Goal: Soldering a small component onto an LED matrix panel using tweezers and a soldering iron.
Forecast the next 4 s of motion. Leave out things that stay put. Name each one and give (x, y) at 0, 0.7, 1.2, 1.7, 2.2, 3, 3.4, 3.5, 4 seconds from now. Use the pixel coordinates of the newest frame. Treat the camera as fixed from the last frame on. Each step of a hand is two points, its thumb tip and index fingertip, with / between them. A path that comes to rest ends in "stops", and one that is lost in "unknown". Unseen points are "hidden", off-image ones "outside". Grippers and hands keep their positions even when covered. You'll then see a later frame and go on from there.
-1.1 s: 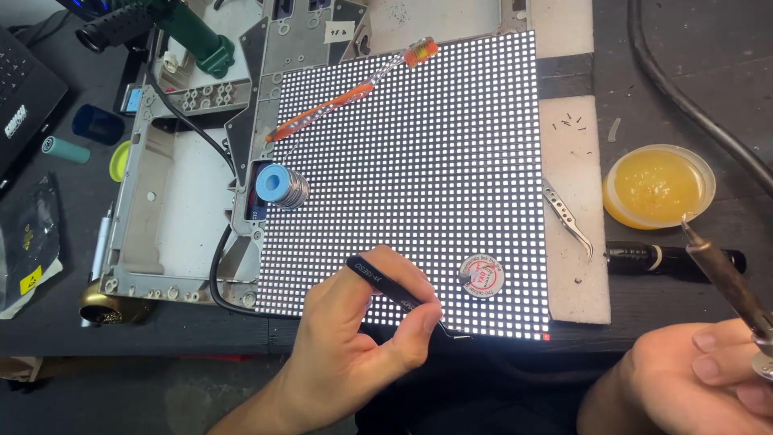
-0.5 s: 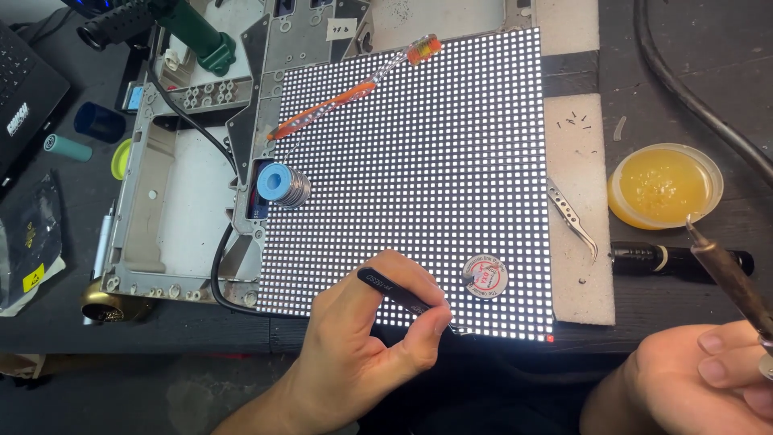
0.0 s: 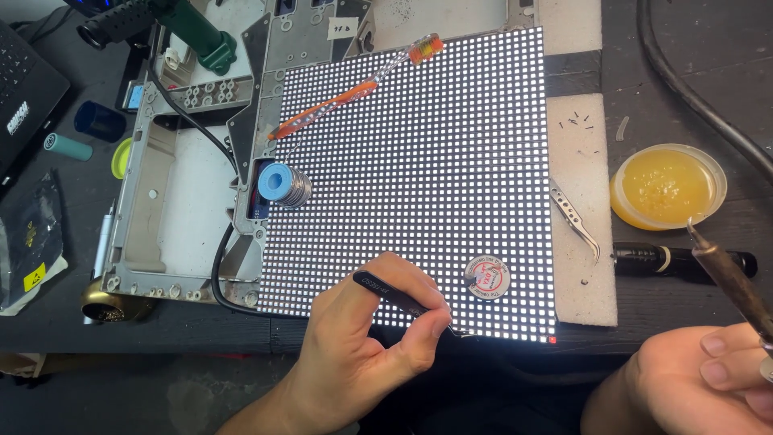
black tweezers: (405, 301) (403, 303) (401, 304) (460, 330) (538, 347) (644, 349) (663, 350) (664, 349) (669, 352)
soldering iron: (751, 304) (752, 306) (748, 314) (724, 366) (710, 392) (668, 399) (679, 395) (672, 395) (660, 397)
left hand: (442, 314)/(437, 302) (443, 317)/(437, 306) (444, 317)/(439, 302) (508, 330)/(500, 316) (569, 349)/(558, 327) (663, 362)/(641, 326) (666, 354)/(663, 327) (667, 355)/(665, 326) (658, 356)/(675, 331)
right hand: outside/(754, 391) outside/(752, 393) outside/(744, 392) outside/(756, 409) (724, 415)/(737, 410) (750, 431)/(700, 410) outside/(766, 428) outside/(751, 427) outside/(695, 407)

